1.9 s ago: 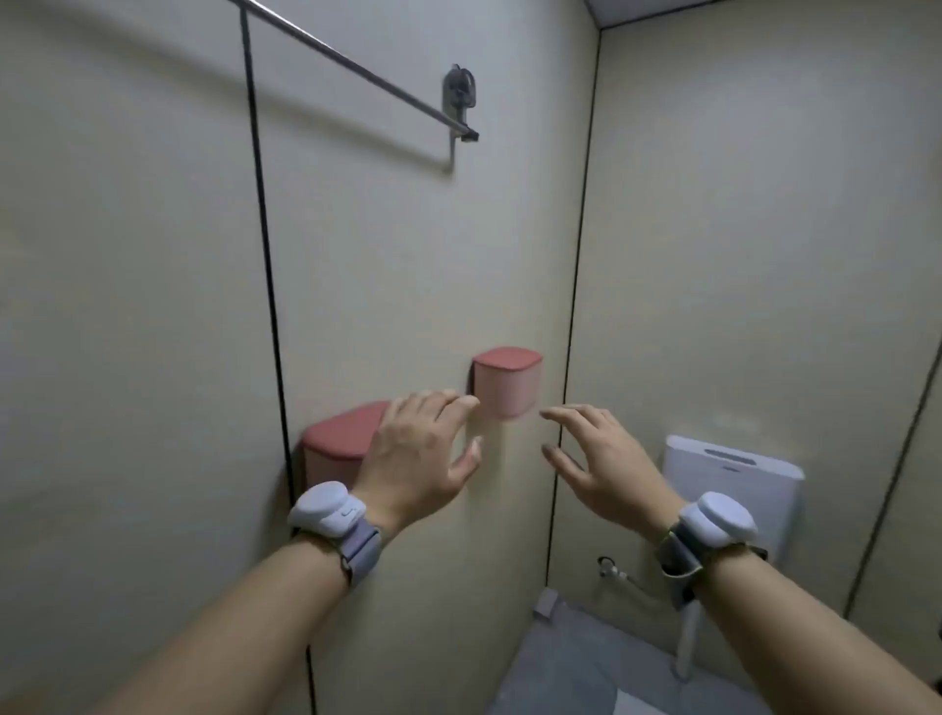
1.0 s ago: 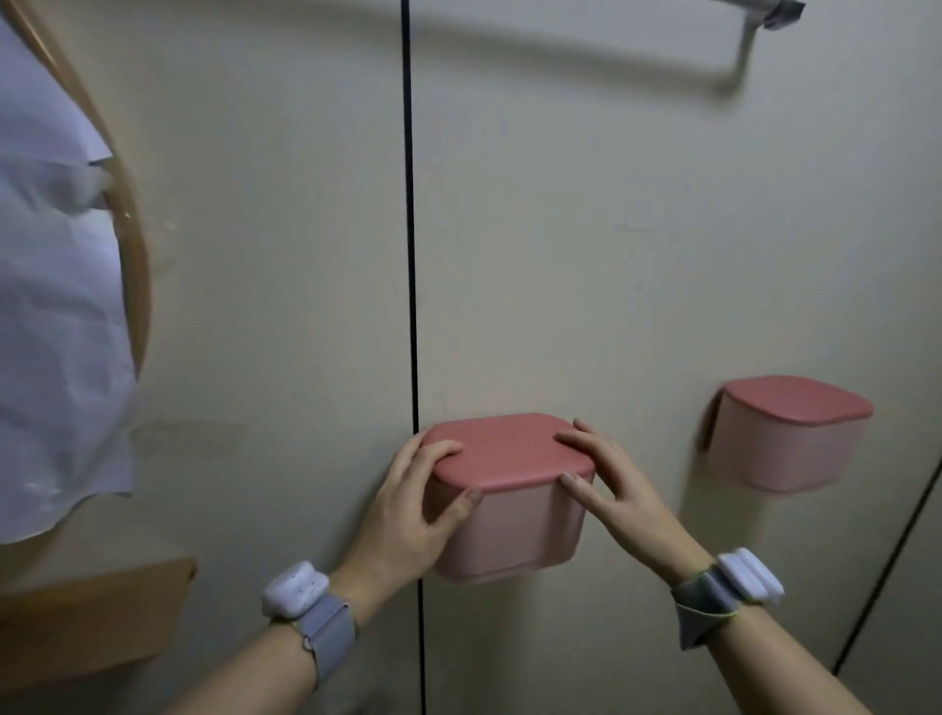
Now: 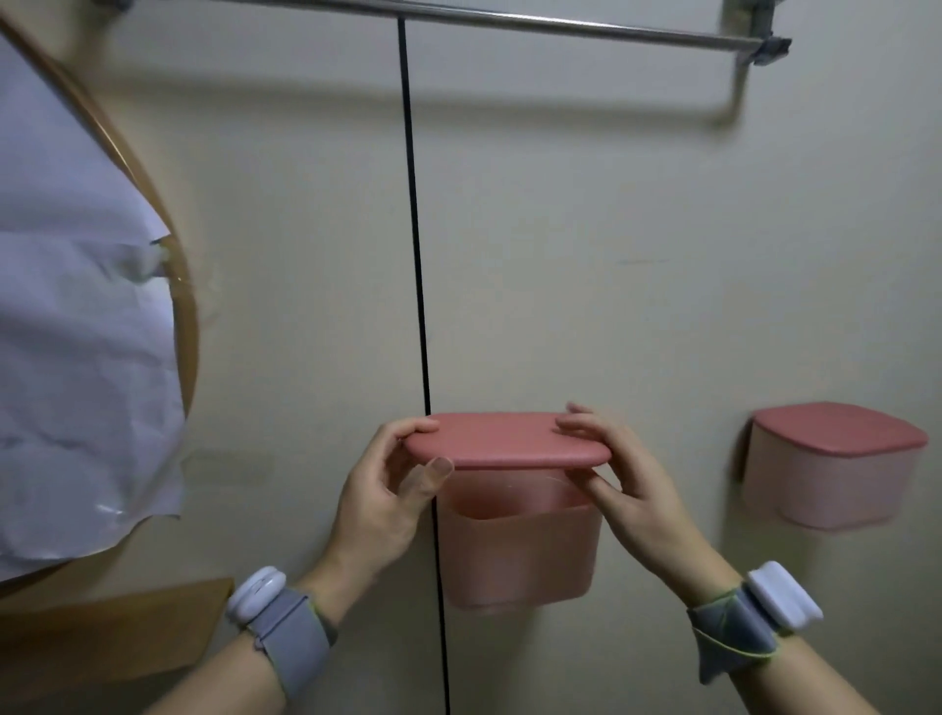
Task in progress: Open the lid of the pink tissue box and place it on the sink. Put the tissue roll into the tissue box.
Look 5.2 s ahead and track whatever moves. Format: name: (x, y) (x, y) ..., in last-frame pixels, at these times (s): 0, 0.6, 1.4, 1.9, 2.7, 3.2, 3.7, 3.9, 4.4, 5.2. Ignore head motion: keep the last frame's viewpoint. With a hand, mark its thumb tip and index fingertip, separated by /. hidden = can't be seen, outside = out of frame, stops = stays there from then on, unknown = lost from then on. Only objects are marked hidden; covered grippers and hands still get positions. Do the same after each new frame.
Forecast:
pink tissue box lid: (505, 441) (282, 571) outside outside outside stops
thin white tissue roll: hidden hidden hidden outside outside outside outside outside outside (574, 494)
left hand: (448, 461)/(439, 431) (253, 601)/(288, 541) outside outside outside outside outside outside outside (545, 533)/(536, 481)
right hand: (569, 473)/(557, 427) (315, 561)/(303, 555) outside outside outside outside outside outside outside (658, 482)/(633, 480)

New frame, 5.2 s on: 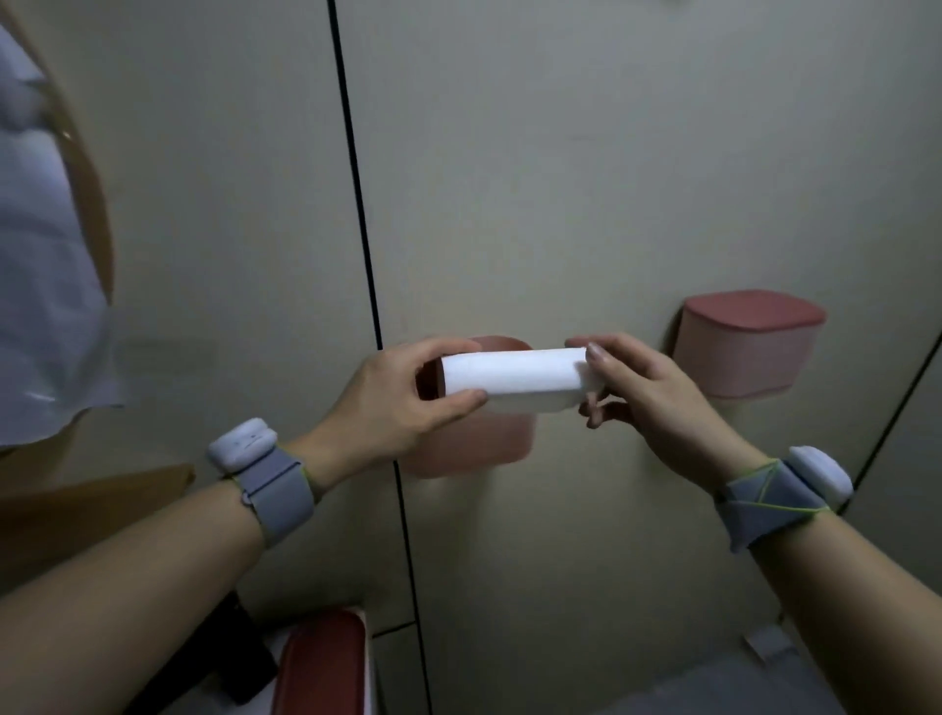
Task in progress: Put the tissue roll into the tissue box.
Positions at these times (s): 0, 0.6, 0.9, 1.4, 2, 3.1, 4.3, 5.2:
thin white tissue roll: (518, 376) (464, 286) (464, 296) (460, 286) (455, 278) (469, 226) (475, 268) (495, 296)
left hand: (483, 395)/(478, 356) (397, 265)/(406, 294) (433, 303)/(438, 257) (451, 274)/(450, 254) (437, 265)/(439, 256) (442, 220)/(440, 207) (436, 258)/(438, 240) (441, 278)/(446, 261)
right hand: (590, 352)/(569, 355) (475, 273)/(483, 283) (478, 262)/(494, 294) (483, 284)/(469, 252) (482, 281)/(467, 240) (495, 202)/(479, 207) (484, 284)/(468, 286) (462, 423)/(430, 440)

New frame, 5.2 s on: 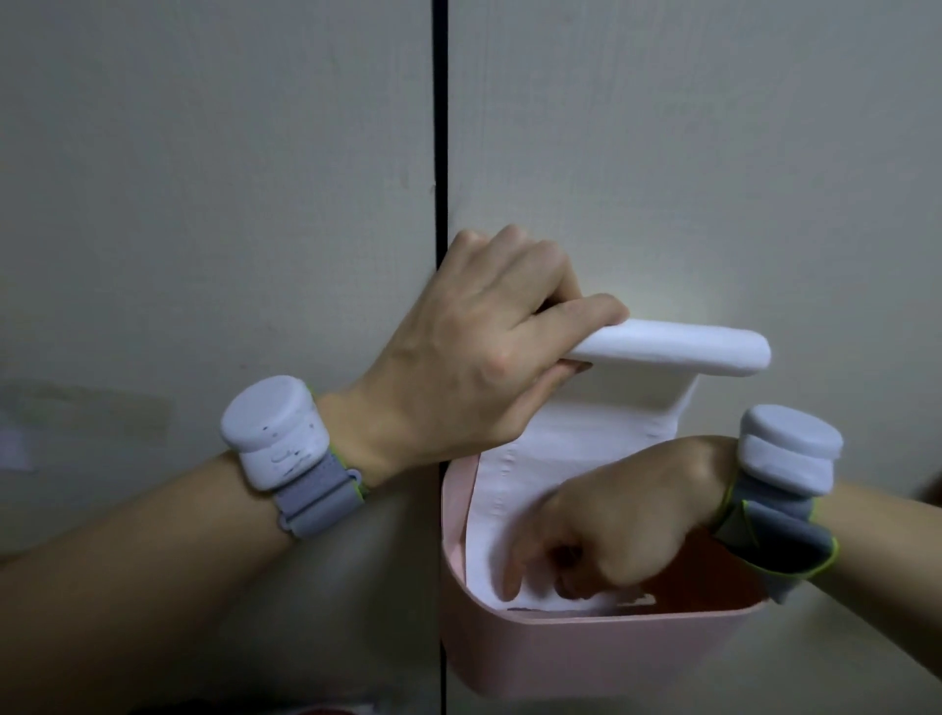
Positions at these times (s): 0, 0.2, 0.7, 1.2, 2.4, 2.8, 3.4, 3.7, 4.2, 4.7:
thin white tissue roll: (655, 346) (649, 369) (669, 384) (648, 393) (629, 400) (617, 405) (587, 415) (618, 446) (586, 493) (577, 519)
left hand: (576, 325)/(590, 289) (576, 346)/(592, 315) (592, 360)/(604, 326) (580, 376)/(589, 337) (576, 382)/(583, 352) (563, 385)/(579, 359) (553, 428)/(561, 386) (598, 462)/(604, 415) (570, 511)/(567, 455) (564, 543)/(560, 473)
right hand: (561, 581)/(501, 591) (560, 587)/(501, 589) (610, 563)/(542, 577) (577, 567)/(502, 585) (634, 579)/(599, 592) (616, 526)/(571, 551) (601, 462)/(599, 420) (638, 489)/(643, 457) (593, 531)/(584, 482) (584, 559)/(541, 477)

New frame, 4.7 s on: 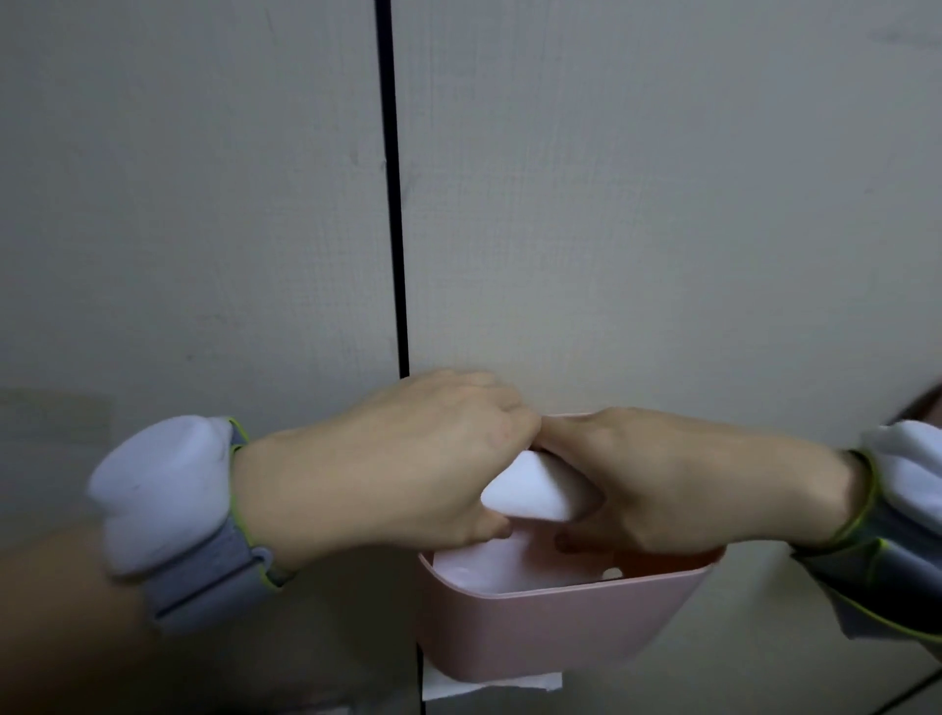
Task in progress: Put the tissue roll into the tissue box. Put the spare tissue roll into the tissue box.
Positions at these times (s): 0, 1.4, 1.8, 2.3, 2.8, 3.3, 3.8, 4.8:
thin white tissue roll: (537, 486) (494, 558) (511, 589) (511, 589) hidden hidden hidden hidden
left hand: (531, 520)/(525, 452) (427, 516)/(421, 509) (431, 509)/(424, 500) (269, 499)/(303, 441) outside outside outside outside
right hand: (551, 535)/(508, 459) (527, 554)/(506, 520) (525, 555)/(504, 522) (406, 466)/(376, 429) outside outside outside outside

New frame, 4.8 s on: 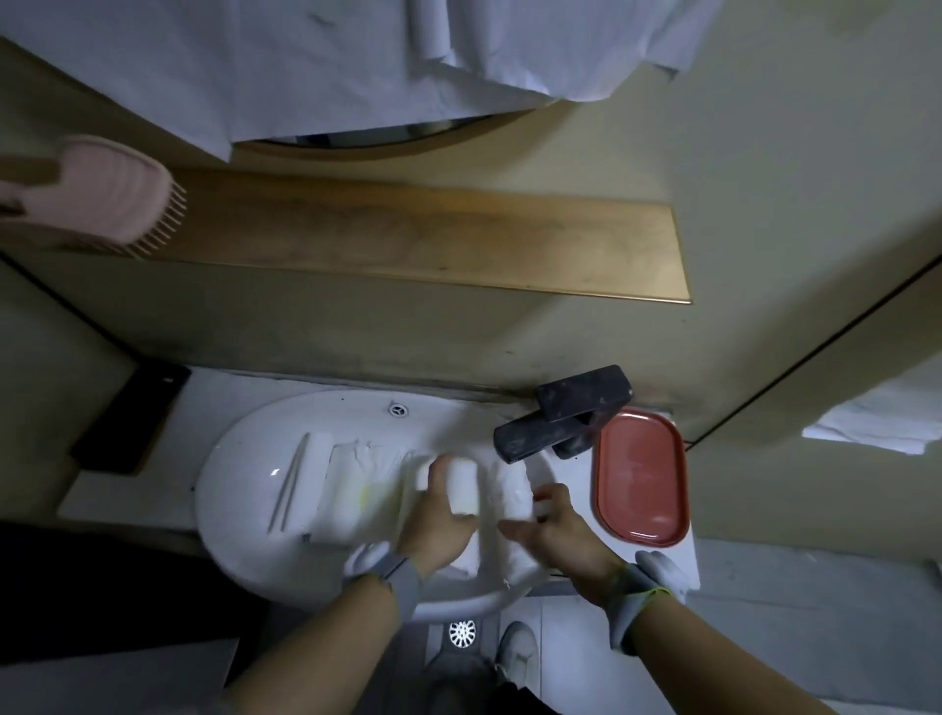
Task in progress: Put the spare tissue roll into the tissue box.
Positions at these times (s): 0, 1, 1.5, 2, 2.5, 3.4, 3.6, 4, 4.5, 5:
white spare tissue roll: (514, 516) outside hidden outside outside outside outside outside hidden hidden
white spare tissue roll with yellowish patch: (459, 513) outside hidden outside outside outside outside outside outside outside
left hand: (465, 518)/(452, 453) outside unknown
right hand: (499, 525)/(529, 496) outside unknown

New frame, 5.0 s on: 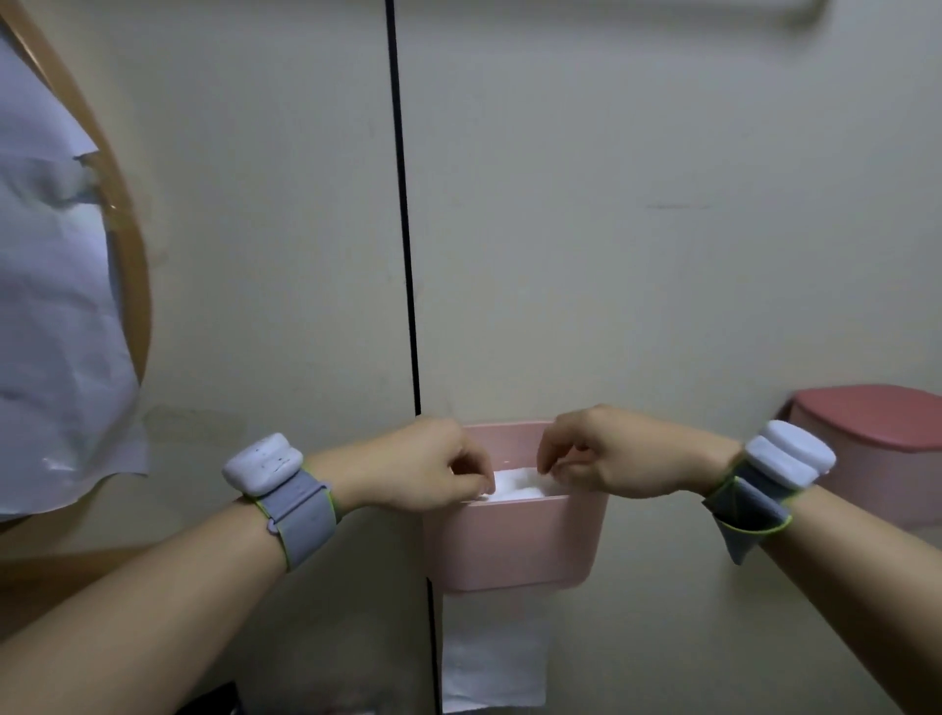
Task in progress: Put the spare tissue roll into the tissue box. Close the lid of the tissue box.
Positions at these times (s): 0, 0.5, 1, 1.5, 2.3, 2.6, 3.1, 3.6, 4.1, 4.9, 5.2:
pink tissue box lid: outside outside outside outside (364, 602) (433, 471) (514, 429) (500, 428) (510, 445) (519, 472) (519, 471)
left hand: (485, 480)/(493, 491) (261, 634)/(294, 620) outside outside (252, 608)/(272, 569) (269, 496)/(275, 456) (407, 449)/(404, 426) (407, 431)/(402, 417) (483, 470)/(425, 423) (457, 453)/(445, 420) (454, 456)/(442, 422)
right hand: (559, 469)/(543, 472) (329, 622)/(293, 602) outside outside (373, 608)/(365, 599) (504, 469)/(495, 464) (613, 410)/(605, 409) (577, 469)/(561, 395) (597, 477)/(589, 406) (573, 481)/(562, 447) (580, 553)/(587, 454)

